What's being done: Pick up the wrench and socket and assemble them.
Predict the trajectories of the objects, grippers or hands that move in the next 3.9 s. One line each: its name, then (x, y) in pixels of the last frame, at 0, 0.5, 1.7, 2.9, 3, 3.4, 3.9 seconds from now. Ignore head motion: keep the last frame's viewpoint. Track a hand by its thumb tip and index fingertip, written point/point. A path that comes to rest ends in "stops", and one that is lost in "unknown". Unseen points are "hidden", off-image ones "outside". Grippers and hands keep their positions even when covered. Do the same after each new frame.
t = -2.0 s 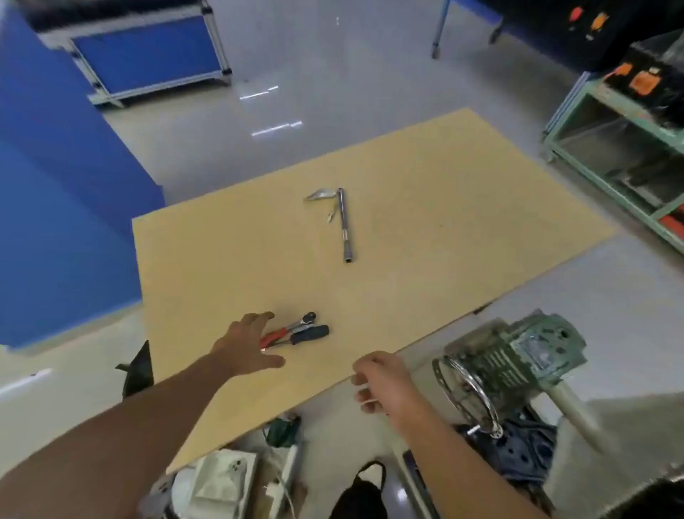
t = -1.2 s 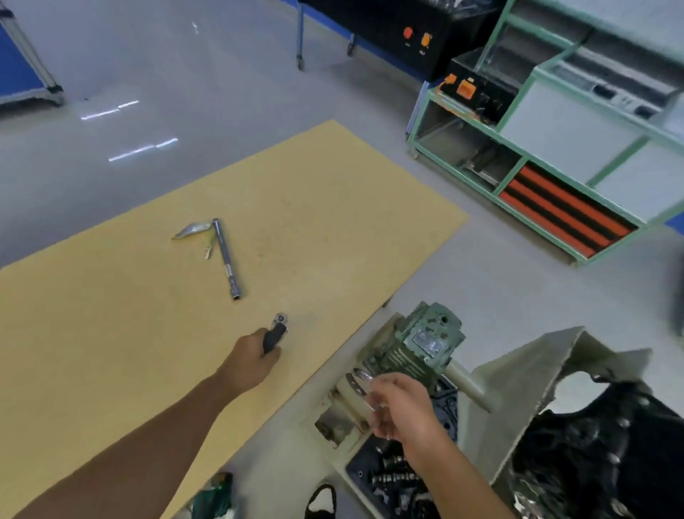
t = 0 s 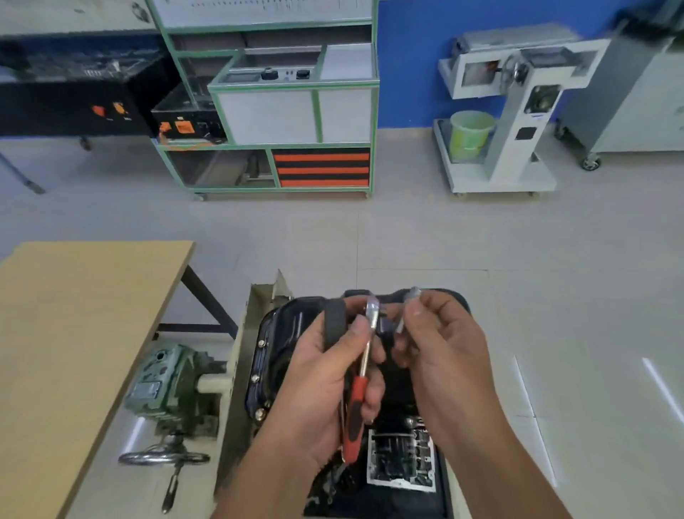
red-handled ratchet wrench: (360, 380) (449, 360) (343, 275) (311, 266) (311, 269) (313, 294) (288, 316)
black-handled socket driver extension: (336, 334) (426, 332) (306, 268) (283, 260) (282, 261) (289, 271) (307, 284)
small chrome socket: (407, 309) (495, 293) (390, 335) (364, 352) (357, 366) (368, 365) (389, 360)
left hand: (380, 322)/(381, 311) (459, 290)/(454, 293) (240, 214)/(285, 222) (214, 194)/(245, 212) (214, 196)/(245, 213) (234, 201)/(258, 224) (263, 225)/(279, 243)
right hand: (407, 304)/(403, 304) (504, 287)/(497, 285) (387, 350)/(405, 332) (373, 320)/(356, 315) (351, 341)/(345, 315) (357, 370)/(347, 345) (375, 369)/(384, 364)

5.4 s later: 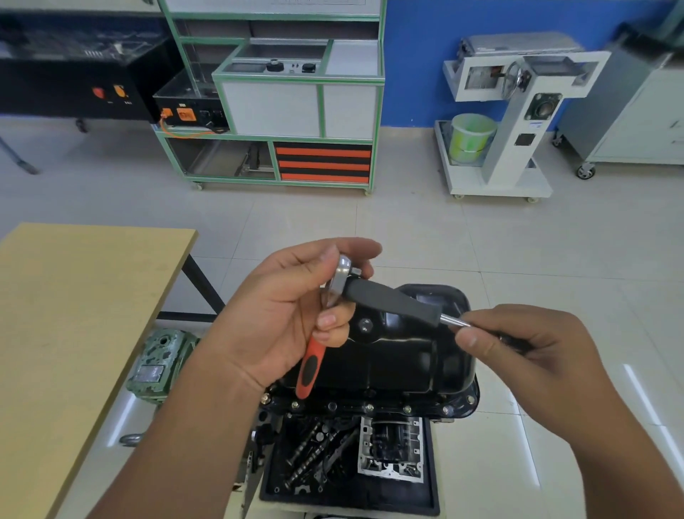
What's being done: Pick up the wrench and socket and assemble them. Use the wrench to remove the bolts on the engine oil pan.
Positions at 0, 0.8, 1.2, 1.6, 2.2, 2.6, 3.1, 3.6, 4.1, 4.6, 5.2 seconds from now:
red-handled ratchet wrench: (321, 332) (325, 334) (429, 170) (398, 231) (272, 297) (259, 320) (255, 310) (261, 317) (259, 321) (247, 328) (278, 333)
black-handled socket driver extension: (411, 306) (424, 303) (509, 189) (387, 192) (241, 318) (256, 337) (257, 335) (263, 340) (261, 343) (255, 350) (218, 349)
small chrome socket: hidden hidden hidden hidden (210, 345) (230, 353) (236, 347) (246, 351) (240, 352) (238, 359) hidden
left hand: (339, 261)/(374, 258) (351, 269)/(381, 273) (485, 115)/(497, 139) (395, 152)/(397, 157) (238, 318)/(255, 305) (255, 364)/(262, 352) (262, 356)/(264, 342) (262, 367)/(267, 351) (260, 367)/(263, 354) (264, 375)/(260, 362) (240, 353)/(243, 349)
right hand: (464, 332)/(458, 339) (471, 328)/(461, 319) (523, 223)/(503, 234) (379, 206)/(394, 203) (253, 294)/(251, 294) (243, 320)/(243, 318) (241, 311)/(249, 312) (245, 312)/(262, 327) (246, 315)/(255, 339) (234, 318)/(247, 343) (211, 329)/(224, 331)

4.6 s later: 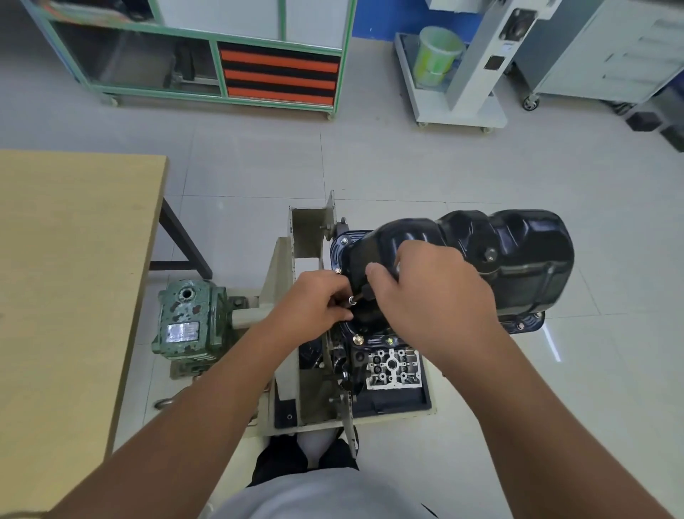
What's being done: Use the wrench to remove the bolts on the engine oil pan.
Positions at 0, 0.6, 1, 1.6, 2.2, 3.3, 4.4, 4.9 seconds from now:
red-handled ratchet wrench: (399, 268) (452, 269) (423, 279) (424, 261) (411, 320) (400, 291) (408, 263) (401, 262)
black-handled socket driver extension: (367, 291) (348, 294) (364, 273) (363, 279) (361, 279) (363, 283) (378, 280) (373, 289)
left hand: (349, 317)/(346, 304) (356, 296)/(370, 291) (367, 288)/(365, 273) (370, 292)/(383, 269) (363, 293)/(370, 274) (376, 293)/(379, 282) (321, 313)/(322, 294) (331, 320)/(337, 304)
right hand: (371, 257)/(407, 283) (349, 273)/(372, 273) (412, 296)/(398, 268) (425, 264)/(403, 259) (389, 314)/(388, 295) (377, 308)/(384, 294) (413, 275)/(395, 263) (384, 261)/(398, 270)

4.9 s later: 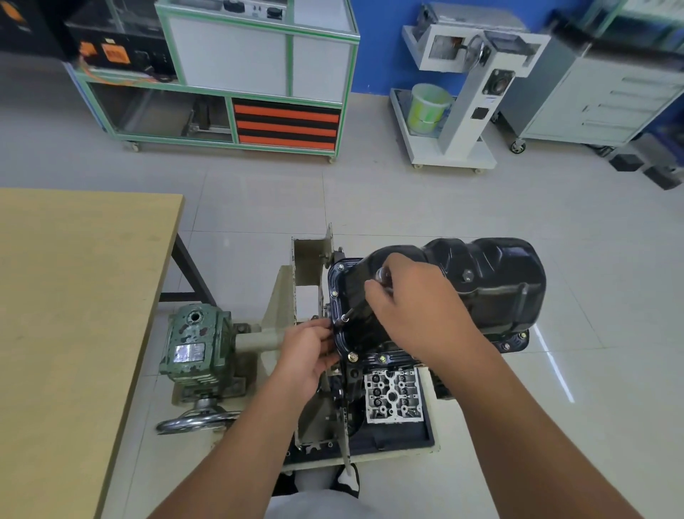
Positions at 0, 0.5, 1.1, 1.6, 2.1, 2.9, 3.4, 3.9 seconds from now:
red-handled ratchet wrench: (385, 278) hidden hidden hidden hidden hidden (457, 309) (456, 305)
black-handled socket driver extension: (361, 302) (366, 299) (371, 301) (372, 305) (360, 312) (354, 310) (356, 306) (347, 306)
right hand: (370, 277)/(382, 285) (357, 288)/(365, 269) (367, 301)/(364, 283) (358, 302)/(365, 282) (352, 290)/(368, 288) (349, 284)/(366, 284) (355, 283)/(360, 278) (346, 282)/(356, 281)

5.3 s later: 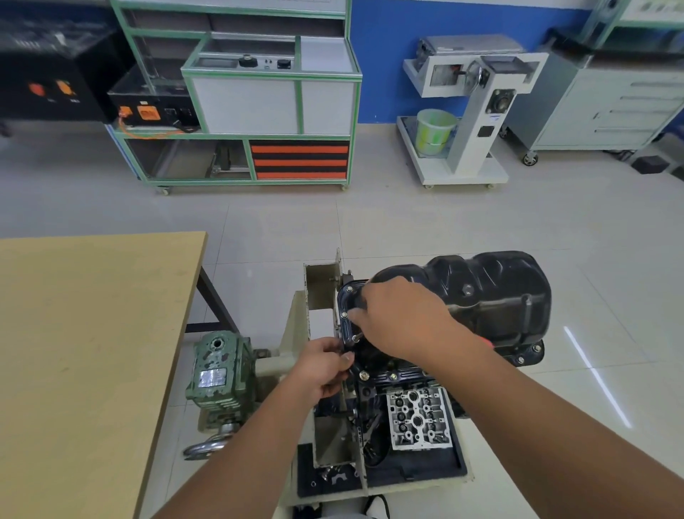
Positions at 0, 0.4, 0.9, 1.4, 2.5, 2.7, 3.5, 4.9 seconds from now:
red-handled ratchet wrench: (481, 340) (453, 323) (469, 368) (486, 418) hidden hidden (403, 265) (372, 290)
black-handled socket driver extension: (360, 321) (365, 319) (390, 336) (419, 331) (379, 300) (378, 301) (331, 300) (338, 268)
small chrome socket: (353, 340) (353, 342) (351, 347) (359, 330) (347, 314) (347, 313) (334, 312) hidden
left hand: (352, 356)/(348, 346) (351, 357)/(348, 349) (349, 358)/(342, 336) (349, 345)/(351, 338) (336, 318)/(338, 309) (336, 318)/(337, 308) (339, 320)/(340, 309) (359, 280)/(359, 261)
right hand: (353, 306)/(367, 302) (376, 319)/(361, 301) (383, 327)/(388, 324) (411, 328)/(421, 328) (378, 292)/(382, 294) (376, 295)/(382, 298) (334, 278)/(325, 270) (368, 313)/(376, 308)

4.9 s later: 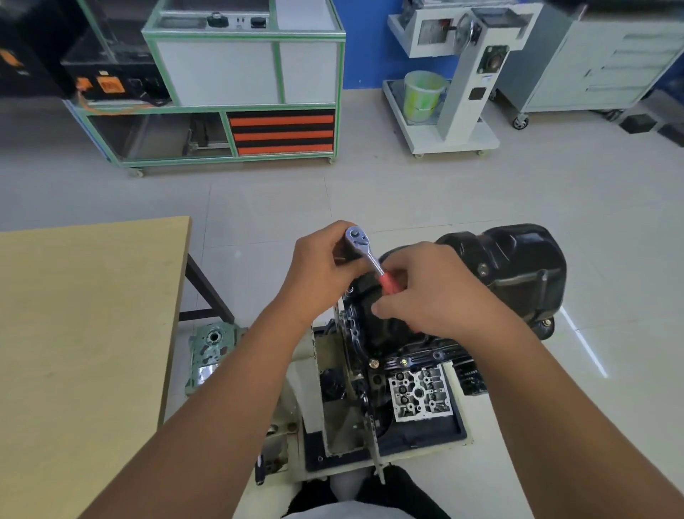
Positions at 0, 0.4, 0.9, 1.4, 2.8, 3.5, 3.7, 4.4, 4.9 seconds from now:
red-handled ratchet wrench: (385, 278) (406, 248) (391, 272) (404, 247) (391, 268) (395, 286) (404, 252) (393, 292) (396, 250)
black-handled socket driver extension: (344, 255) (357, 248) (348, 258) (362, 260) (348, 257) (354, 263) (360, 267) (352, 271) (353, 268)
left hand: (366, 265)/(366, 245) (366, 260)/(368, 233) (367, 272)/(358, 246) (369, 276)/(369, 251) (358, 271)/(353, 255) (364, 274)/(359, 255) (371, 275)/(368, 253) (365, 278)/(363, 262) (361, 277)/(363, 251)
right hand: (381, 304)/(391, 299) (405, 256)/(391, 248) (386, 287)/(382, 282) (409, 257)/(393, 243) (400, 297)/(405, 291) (392, 304)/(386, 288) (400, 262)/(382, 248) (394, 313)/(386, 295) (396, 265)/(385, 247)

